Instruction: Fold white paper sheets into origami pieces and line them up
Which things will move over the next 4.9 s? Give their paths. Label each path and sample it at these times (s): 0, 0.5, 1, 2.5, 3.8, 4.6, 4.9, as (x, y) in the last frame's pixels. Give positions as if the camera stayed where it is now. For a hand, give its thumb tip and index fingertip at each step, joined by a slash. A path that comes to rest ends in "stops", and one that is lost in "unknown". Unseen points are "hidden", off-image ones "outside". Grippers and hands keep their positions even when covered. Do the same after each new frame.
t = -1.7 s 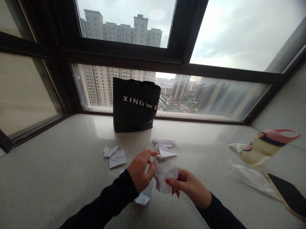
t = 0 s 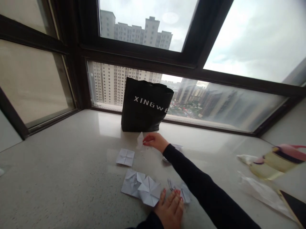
small white origami butterfly: (142, 141) (182, 193) (181, 189) (178, 191) (185, 197) (182, 196) (183, 196)
left hand: (190, 225)/(183, 204) outside/(183, 204) (189, 216)/(181, 189) (189, 214)/(182, 197) (187, 214)/(187, 204) (188, 217)/(186, 203) outside/(187, 202)
right hand: (142, 147)/(142, 144) (184, 195)/(179, 189) (181, 193)/(176, 182) (175, 182)/(175, 184) (191, 201)/(187, 186) (188, 198)/(185, 182) (188, 199)/(185, 184)

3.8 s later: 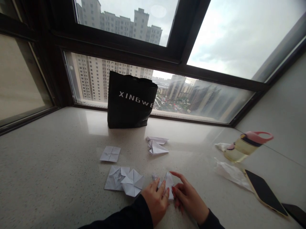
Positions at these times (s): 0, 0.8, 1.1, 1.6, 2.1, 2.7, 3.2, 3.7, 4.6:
small white origami butterfly: (166, 184) (163, 184) (163, 184) (162, 185) (159, 177) stops
white paper fortune teller: (133, 183) (133, 183) (133, 183) (133, 183) (134, 181) (135, 180) (134, 185) (133, 183) (142, 175)
left hand: (169, 199)/(169, 190) (170, 202)/(170, 190) (180, 223)/(170, 189) (186, 224)/(173, 195) (133, 185)/(138, 181) (130, 181)/(135, 173) (131, 194)/(135, 172) (127, 191)/(132, 170) (132, 192)/(123, 166)
right hand: (172, 187)/(170, 174) (171, 185)/(169, 171) (170, 186)/(169, 173) (172, 185)/(170, 171) (155, 183)/(152, 172) (145, 185)/(150, 172) unknown

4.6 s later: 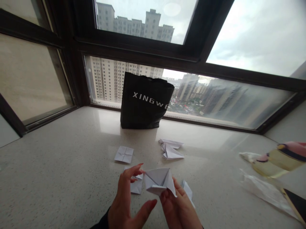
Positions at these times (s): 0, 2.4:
white paper fortune teller: (160, 181) (159, 190)
left hand: (150, 199)/(140, 170) (142, 189)/(149, 184)
right hand: (167, 186)/(167, 179) (160, 201)/(158, 189)

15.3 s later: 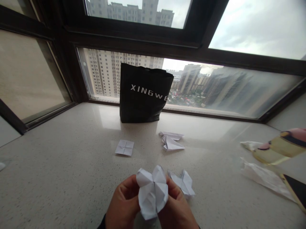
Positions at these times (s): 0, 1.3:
white paper fortune teller: (153, 196) (147, 204)
square-folded white paper fortune teller: (153, 187) (141, 187)
left hand: (157, 196)/(152, 180) (143, 193)/(144, 184)
right hand: (155, 189)/(155, 188) (152, 218)/(149, 193)

